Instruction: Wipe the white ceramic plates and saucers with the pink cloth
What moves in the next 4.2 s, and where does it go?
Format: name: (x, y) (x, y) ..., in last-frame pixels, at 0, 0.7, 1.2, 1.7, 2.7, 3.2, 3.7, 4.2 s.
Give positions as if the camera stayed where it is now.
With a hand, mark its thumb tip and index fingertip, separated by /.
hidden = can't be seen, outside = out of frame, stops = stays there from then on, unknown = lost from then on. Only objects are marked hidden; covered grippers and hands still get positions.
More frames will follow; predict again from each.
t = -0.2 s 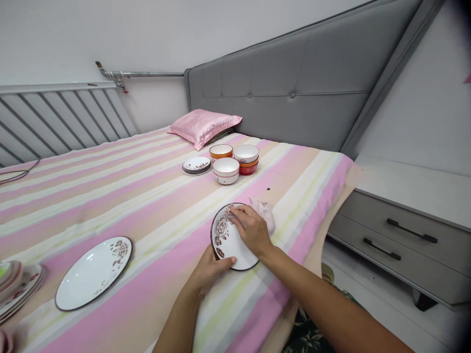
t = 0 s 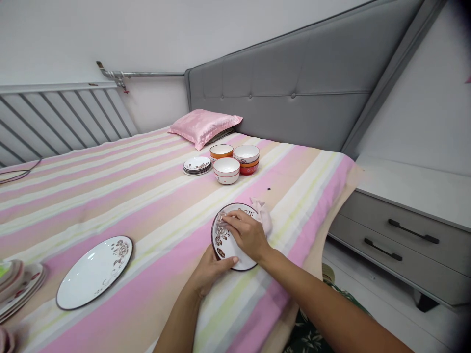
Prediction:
small white floral plate with dark rim: (236, 237) (220, 224) (218, 221) (235, 234) (217, 222) (227, 228) (227, 227) (222, 225)
left hand: (238, 258)/(236, 238) (224, 241)/(223, 228) (222, 240)/(216, 223) (232, 254)/(231, 233) (218, 238)/(216, 224) (227, 248)/(224, 229) (226, 245)/(224, 228) (223, 244)/(219, 225)
right hand: (230, 225)/(221, 217) (233, 238)/(220, 245) (242, 221)/(233, 219) (246, 211)/(236, 206) (234, 237)/(220, 240) (245, 215)/(234, 211) (230, 232)/(218, 232) (240, 219)/(231, 216)

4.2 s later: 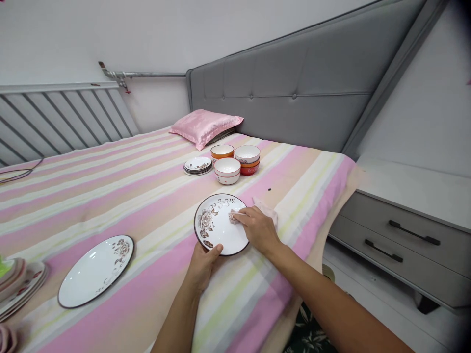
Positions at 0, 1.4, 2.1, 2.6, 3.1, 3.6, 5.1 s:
small white floral plate with dark rim: (222, 225) (234, 232) (246, 245) (233, 229) (217, 219) (213, 219) (214, 223)
pink cloth: (265, 213) (246, 204) (274, 216) (274, 216) (269, 218) (269, 222) (269, 215)
left hand: (224, 244)/(220, 225) (233, 255)/(230, 233) (240, 267)/(241, 237) (230, 249)/(228, 231) (220, 240)/(214, 223) (216, 237)/(211, 223) (223, 242)/(217, 225)
right hand: (241, 219)/(231, 216) (250, 207)/(245, 197) (242, 211)/(239, 208) (251, 204)/(251, 212) (244, 210)/(243, 222) (238, 215)/(233, 217) (247, 210)/(245, 209)

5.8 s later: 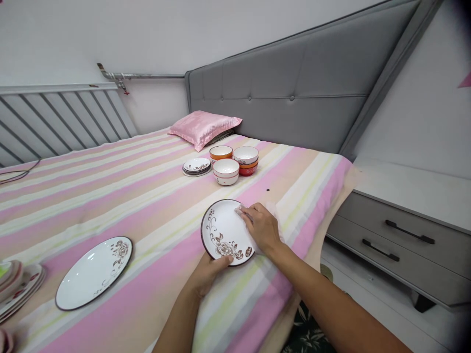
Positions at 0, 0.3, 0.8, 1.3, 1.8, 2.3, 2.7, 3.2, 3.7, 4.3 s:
small white floral plate with dark rim: (228, 232) (233, 238) (228, 230) (219, 227) (234, 238) (226, 230) (218, 227) (229, 233) (194, 221) (198, 219)
pink cloth: (269, 213) (270, 222) (266, 223) (270, 217) (272, 220) (266, 223) (269, 219) (269, 222) (257, 215) (276, 214)
left hand: (233, 256)/(231, 236) (236, 262)/(235, 238) (236, 258)/(238, 248) (228, 247)/(224, 227) (238, 266)/(236, 238) (232, 256)/(232, 236) (227, 250)/(223, 228) (234, 259)/(230, 233) (210, 236)/(201, 221) (196, 235)/(191, 226)
right hand: (243, 214)/(240, 210) (233, 214)/(228, 209) (223, 244)/(211, 247) (240, 226)/(233, 228) (236, 214)/(229, 210) (225, 244)/(213, 248) (235, 233)/(226, 232) (229, 229)/(219, 225) (248, 213)/(239, 210) (295, 184)/(294, 178)

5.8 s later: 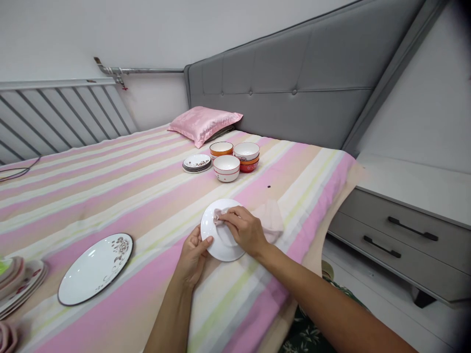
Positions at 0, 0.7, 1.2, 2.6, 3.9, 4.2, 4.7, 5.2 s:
small white floral plate with dark rim: (224, 230) (231, 232) (232, 231) (231, 225) (226, 239) (228, 239) (240, 230) (239, 223)
pink cloth: (268, 219) (274, 220) (267, 217) (265, 220) (264, 220) (263, 220) (259, 234) (262, 231)
left hand: (214, 236)/(212, 219) (221, 246)/(219, 228) (222, 246)/(219, 225) (237, 254)/(234, 235) (233, 258)/(226, 232) (233, 261)/(227, 231) (248, 260)/(247, 249) (232, 242)/(233, 242)
right hand: (228, 220)/(218, 217) (245, 207)/(237, 195) (222, 230)/(207, 219) (221, 237)/(204, 231) (218, 237)/(201, 233) (215, 236)/(200, 229) (252, 196)/(243, 199) unknown

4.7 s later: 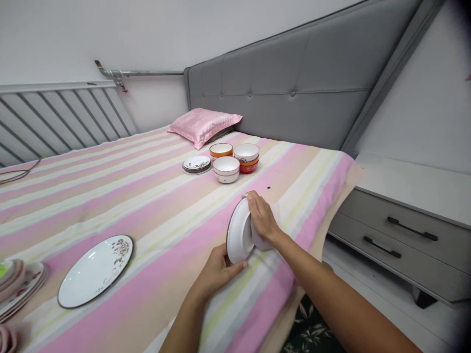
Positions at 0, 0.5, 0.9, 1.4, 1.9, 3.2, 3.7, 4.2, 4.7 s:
pink cloth: (259, 234) (262, 232) (264, 230) (270, 220) (261, 234) (269, 223) (262, 232) (261, 234) (272, 221)
left hand: (248, 261)/(247, 250) (232, 243)/(233, 243) (229, 243)/(231, 240) (238, 249)/(235, 244) (241, 251)/(242, 248) (237, 253)/(236, 256) (242, 259)/(243, 243) (228, 246)/(231, 236) (222, 239)/(224, 222)

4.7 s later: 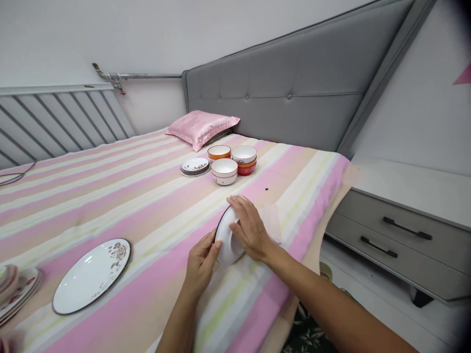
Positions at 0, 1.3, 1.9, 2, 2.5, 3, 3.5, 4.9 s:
small white floral plate with dark rim: (230, 234) (226, 239) (232, 236) (232, 239) (240, 234) (242, 227) (231, 235) (239, 233)
pink cloth: (269, 223) (268, 224) (266, 224) (266, 224) (261, 239) (262, 237) (271, 223) (260, 239)
left hand: (221, 242)/(222, 225) (225, 254)/(227, 259) (227, 261)/(221, 266) (228, 261)/(221, 269) (247, 272)/(245, 260) (234, 248)/(240, 247) (224, 243)/(229, 240) (245, 264)/(244, 255)
right hand: (231, 224)/(228, 200) (228, 223)/(228, 199) (205, 258)/(197, 231) (209, 246)/(202, 224) (251, 195)/(242, 203) (265, 195)/(254, 195) (232, 219)/(229, 195) (258, 199)/(249, 200)

